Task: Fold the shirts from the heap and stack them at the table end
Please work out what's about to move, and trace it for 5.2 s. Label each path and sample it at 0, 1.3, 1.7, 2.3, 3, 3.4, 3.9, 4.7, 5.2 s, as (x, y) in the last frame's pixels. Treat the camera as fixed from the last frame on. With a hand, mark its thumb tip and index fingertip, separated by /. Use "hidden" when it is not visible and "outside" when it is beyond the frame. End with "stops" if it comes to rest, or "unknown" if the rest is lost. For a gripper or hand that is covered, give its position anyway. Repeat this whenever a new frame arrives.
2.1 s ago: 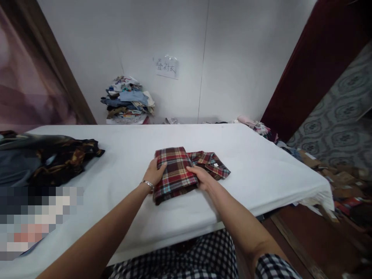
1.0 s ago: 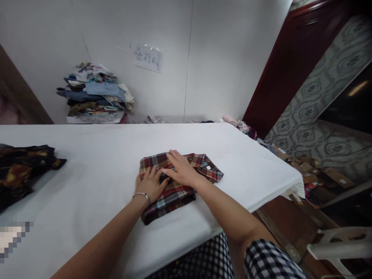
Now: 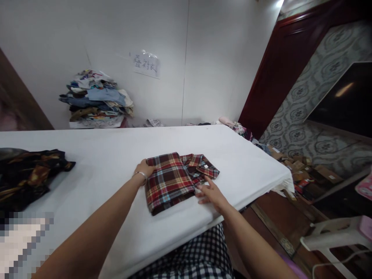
red plaid shirt: (176, 180) (172, 193) (173, 194) (169, 158) (171, 183) (168, 185) (168, 186) (171, 184) (168, 186)
left hand: (158, 166)/(150, 163) (155, 169)/(154, 177) (158, 171)/(155, 173) (148, 180)/(137, 159) (153, 178)/(148, 166) (147, 179)/(141, 177) (144, 189)/(141, 181) (167, 182)/(164, 172) (162, 175)/(158, 167)
right hand: (199, 186)/(204, 176) (193, 175)/(194, 166) unknown

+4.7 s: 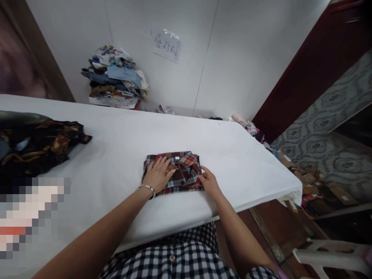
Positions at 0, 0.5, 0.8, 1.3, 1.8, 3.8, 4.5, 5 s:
red plaid shirt: (176, 172) (173, 174) (173, 175) (171, 173) (172, 162) (235, 142) stops
blue and yellow plaid shirt: (20, 119) (20, 119) (20, 119) (20, 119) (20, 119) (20, 119) (20, 119) outside
left hand: (174, 170)/(172, 160) (170, 163)/(166, 154) (165, 164)/(163, 156) (160, 168)/(157, 168) (162, 157)/(149, 144) (160, 180)/(162, 172) (119, 159)/(119, 151) outside
right hand: (198, 176)/(198, 167) (178, 163)/(180, 151) (177, 167)/(179, 158) (190, 182)/(186, 186) (192, 160)/(181, 160) (227, 146)/(230, 144) (172, 170)/(170, 165) (173, 170)/(170, 166)

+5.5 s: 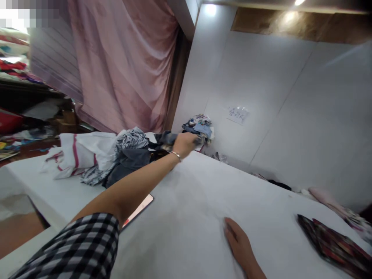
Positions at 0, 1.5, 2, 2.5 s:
blue and yellow plaid shirt: (174, 141) (232, 219) (226, 204) (224, 213)
left hand: (197, 143)/(199, 142) (237, 220)/(225, 204) unknown

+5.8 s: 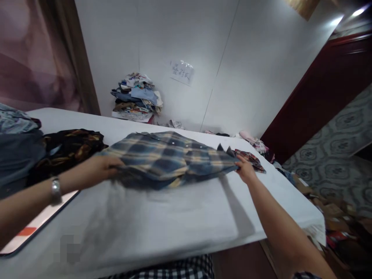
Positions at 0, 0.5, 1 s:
blue and yellow plaid shirt: (169, 159) (166, 174) (165, 173)
left hand: (121, 168)/(124, 169) (135, 220)/(142, 212) (160, 203)/(162, 213)
right hand: (235, 160)/(236, 153) (225, 187)/(227, 177) (181, 222)/(180, 194)

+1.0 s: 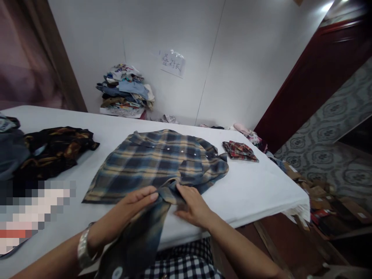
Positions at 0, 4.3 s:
blue and yellow plaid shirt: (160, 167) (167, 168)
left hand: (156, 195)/(159, 205) (115, 169)/(112, 169)

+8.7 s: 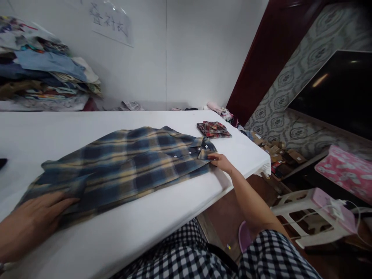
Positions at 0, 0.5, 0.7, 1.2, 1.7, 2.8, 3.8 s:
right hand: (211, 162)/(206, 157) (188, 177)/(189, 163) (188, 178)/(189, 164) (164, 174)/(162, 161) (167, 143)/(167, 141) unknown

